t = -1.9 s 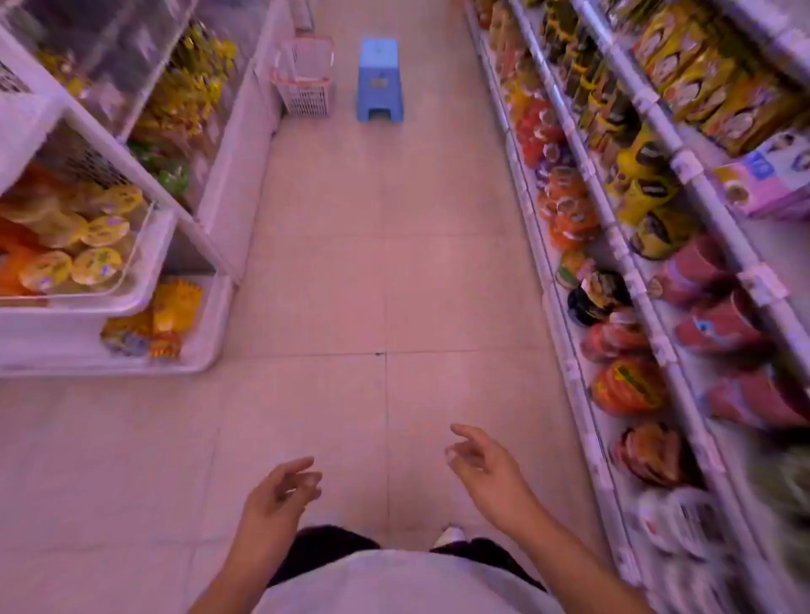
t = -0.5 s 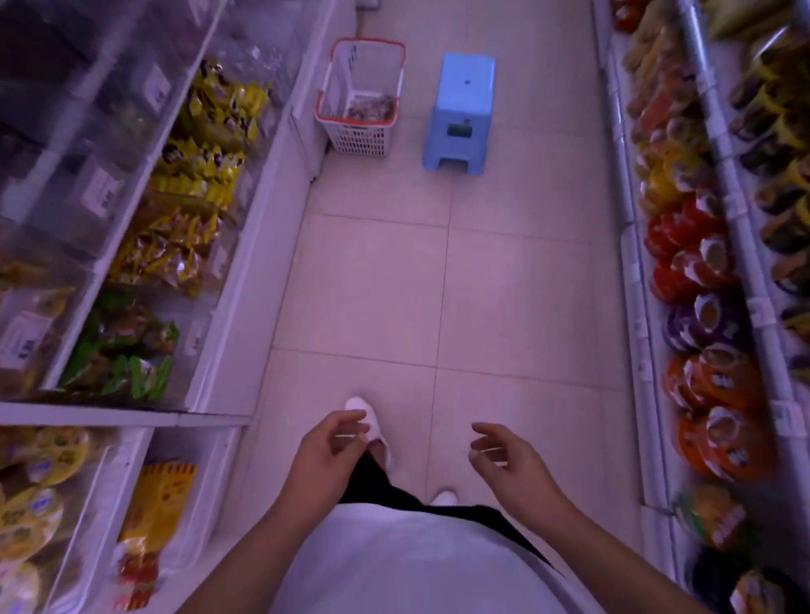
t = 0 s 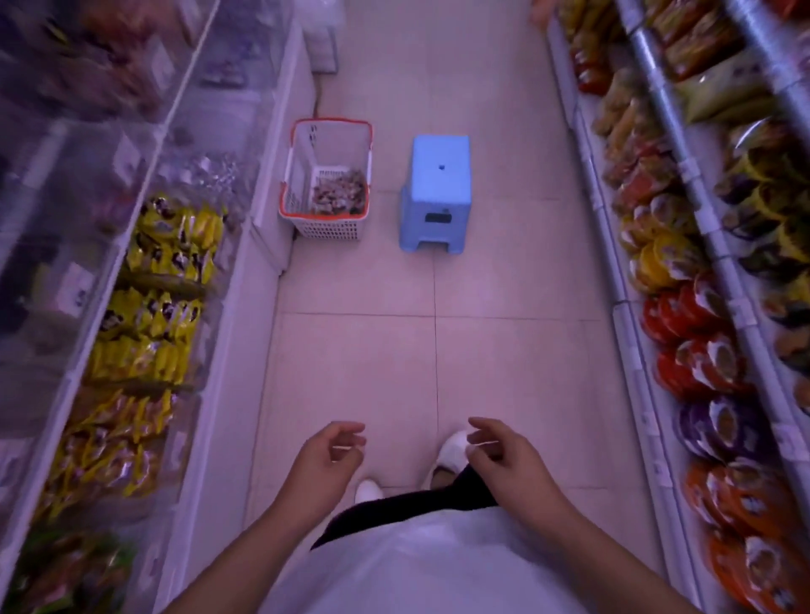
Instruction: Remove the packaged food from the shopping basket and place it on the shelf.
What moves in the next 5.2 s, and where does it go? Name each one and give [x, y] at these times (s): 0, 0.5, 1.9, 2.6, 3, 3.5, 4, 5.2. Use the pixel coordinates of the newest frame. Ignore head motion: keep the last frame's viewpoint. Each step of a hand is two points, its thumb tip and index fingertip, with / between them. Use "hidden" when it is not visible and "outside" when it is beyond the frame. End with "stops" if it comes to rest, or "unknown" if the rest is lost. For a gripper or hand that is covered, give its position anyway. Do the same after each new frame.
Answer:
left hand: [357, 453]/[365, 432] [402, 221]/[406, 205] [330, 72]/[326, 71] [321, 173]/[313, 180] [329, 181]/[321, 184] [342, 199]/[334, 203] stops
right hand: [472, 449]/[465, 421] [489, 223]/[483, 212] [369, 43]/[362, 49] [329, 153]/[324, 160] [333, 159]/[325, 164] [340, 188]/[332, 194] [352, 190]/[343, 192] [339, 182]/[335, 186]

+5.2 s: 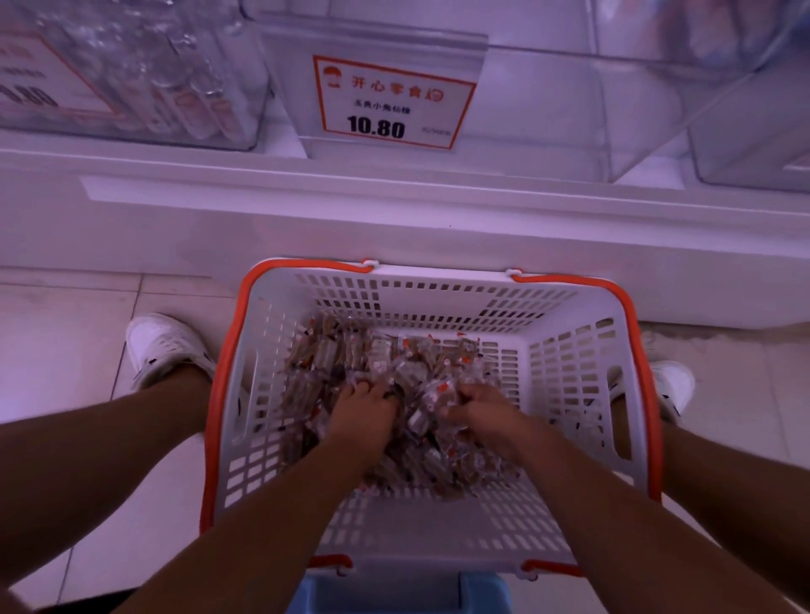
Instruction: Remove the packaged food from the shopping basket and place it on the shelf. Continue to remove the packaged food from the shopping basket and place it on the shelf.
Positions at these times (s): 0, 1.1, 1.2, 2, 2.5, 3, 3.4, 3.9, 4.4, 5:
bunch of clear-wrapped brown snack packets: [442, 396] outside outside outside outside outside outside outside stops
left hand: [383, 418]/[388, 397] outside outside outside outside outside outside [358, 247]/[379, 233] [374, 379]/[389, 346] [353, 368]/[361, 356]
right hand: [439, 415]/[438, 401] outside outside outside outside outside outside [469, 260]/[437, 256] [400, 385]/[411, 335] [390, 387]/[409, 346]

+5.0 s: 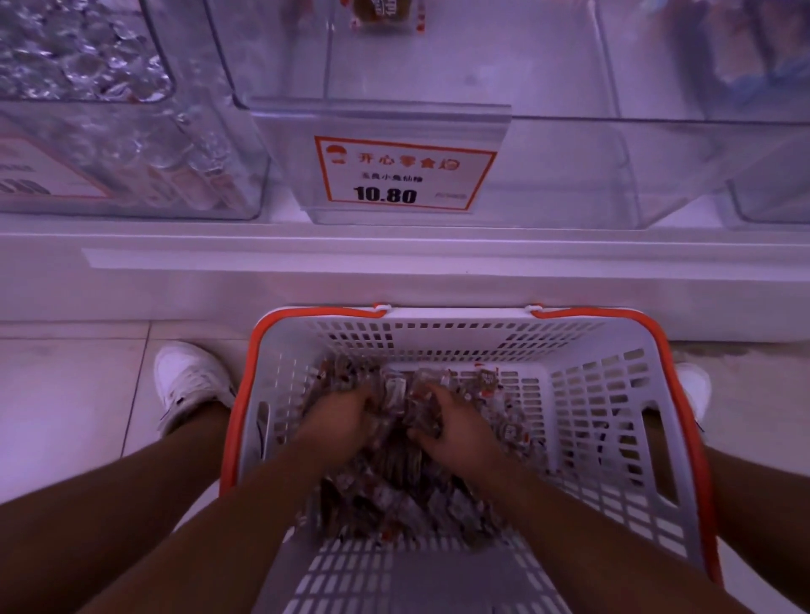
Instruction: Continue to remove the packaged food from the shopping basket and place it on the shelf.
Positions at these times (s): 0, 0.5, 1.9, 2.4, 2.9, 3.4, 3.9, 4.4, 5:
bunch of clear-wrapped brown snack packets: [402, 405] [379, 392] [503, 381] [496, 317] [470, 315] [470, 335] [490, 352] [482, 329] [585, 12]
left hand: [369, 413]/[376, 398] [355, 384]/[352, 362] [440, 324]/[473, 362] [496, 354]/[435, 250] [393, 258]/[451, 275] [457, 293]/[464, 291] [500, 317]/[519, 308] [512, 360]/[517, 298] unknown
right hand: [408, 430]/[425, 382] [378, 418]/[411, 371] [545, 393]/[500, 321] [542, 316]/[506, 274] [495, 324]/[495, 241] [507, 292]/[494, 238] [527, 274]/[508, 196] [516, 290]/[490, 162] [533, 127]/outside

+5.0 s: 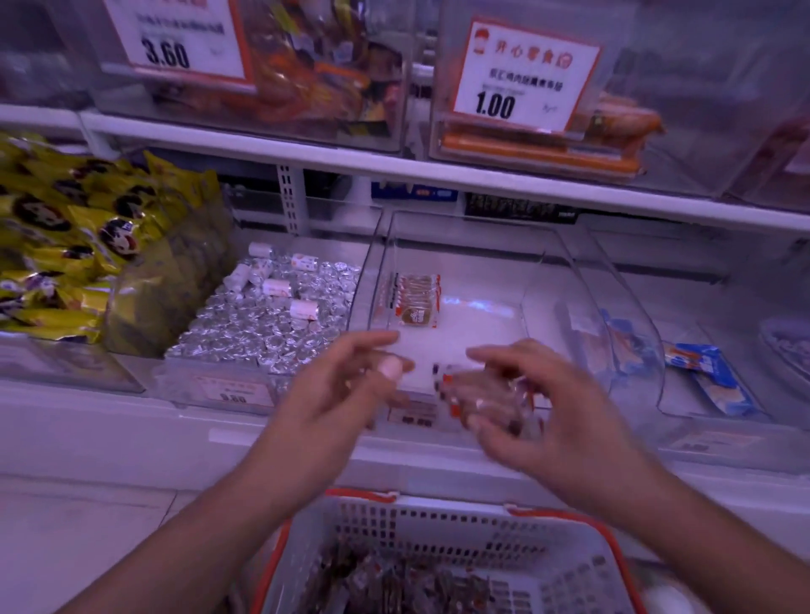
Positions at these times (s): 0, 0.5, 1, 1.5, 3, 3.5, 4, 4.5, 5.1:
bunch of clear-wrapped brown snack packets: [485, 399] [415, 321] [413, 317] stops
bunch of clear-wrapped brown snack packets: hidden hidden hidden hidden hidden hidden hidden outside [430, 567]
left hand: [394, 369]/[398, 339] [373, 352]/[364, 299] [371, 356]/[365, 301] [360, 357]/[366, 302] [357, 361]/[370, 326] outside/[371, 580] outside outside [412, 535]/[421, 552]
right hand: [474, 424]/[460, 360] [407, 337]/[401, 313] [413, 335]/[416, 288] [402, 331]/[404, 286] [479, 317]/[462, 304] outside/[479, 598] outside outside [441, 576]/[422, 552]

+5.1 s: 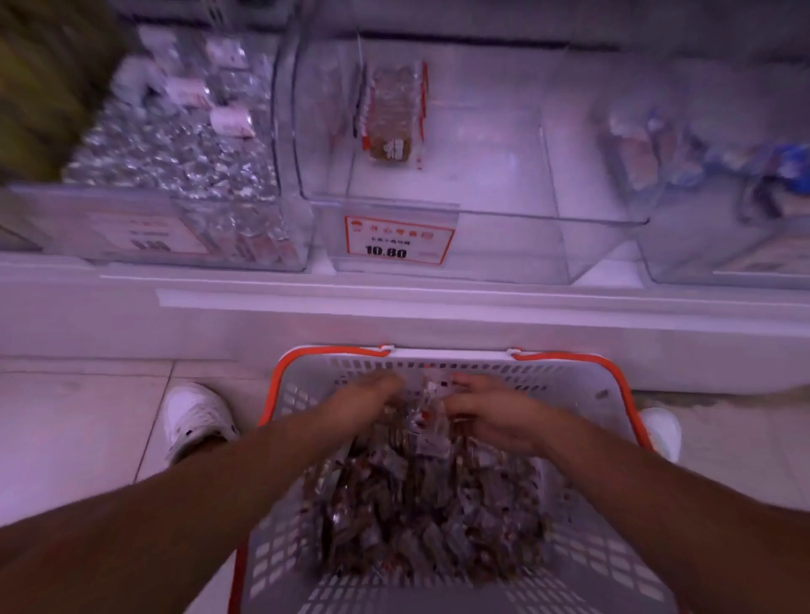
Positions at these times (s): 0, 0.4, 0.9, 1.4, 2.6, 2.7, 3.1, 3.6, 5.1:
bunch of clear-wrapped brown snack packets: [428, 411] [448, 407] [432, 367] [424, 343] [380, 148] [381, 147] [385, 150] [383, 147] [387, 162]
left hand: [407, 384]/[417, 399] [458, 359]/[489, 383] [414, 348]/[441, 355] [430, 323]/[443, 331] [277, 144]/[263, 83] [283, 146]/[265, 83] [290, 149]/[270, 81] [293, 148]/[272, 76] [371, 545]/[378, 515]
right hand: [440, 418]/[419, 398] [459, 415]/[447, 382] [493, 312]/[503, 309] [475, 343]/[479, 307] [383, 163]/[387, 152] [390, 158]/[391, 138] [394, 167]/[383, 96] [377, 172]/[379, 94] [393, 551]/[404, 519]

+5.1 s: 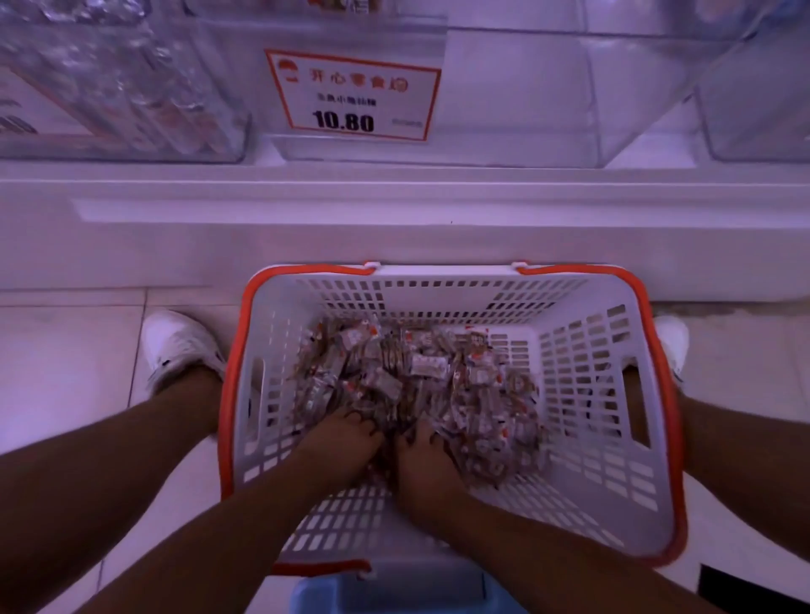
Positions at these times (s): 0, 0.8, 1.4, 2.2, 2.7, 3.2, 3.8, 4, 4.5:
bunch of clear-wrapped brown snack packets: hidden [414, 418] [414, 348] [495, 208] [460, 213] [435, 240] [408, 217] [408, 234] [463, 75]
left hand: [367, 463]/[374, 435] [389, 431]/[408, 392] [363, 356]/[372, 350] [415, 296]/[432, 208] [435, 228]/[415, 186] [431, 242]/[400, 198] [453, 184]/[408, 156] [486, 316]/[444, 151] [350, 32]/outside
right hand: [390, 467]/[401, 437] [413, 458]/[420, 407] [434, 357]/[424, 345] [515, 166]/[515, 104] [487, 175]/[448, 150] [469, 197]/[484, 124] [450, 214]/[432, 210] [443, 240]/[382, 209] [462, 155]/[439, 43]

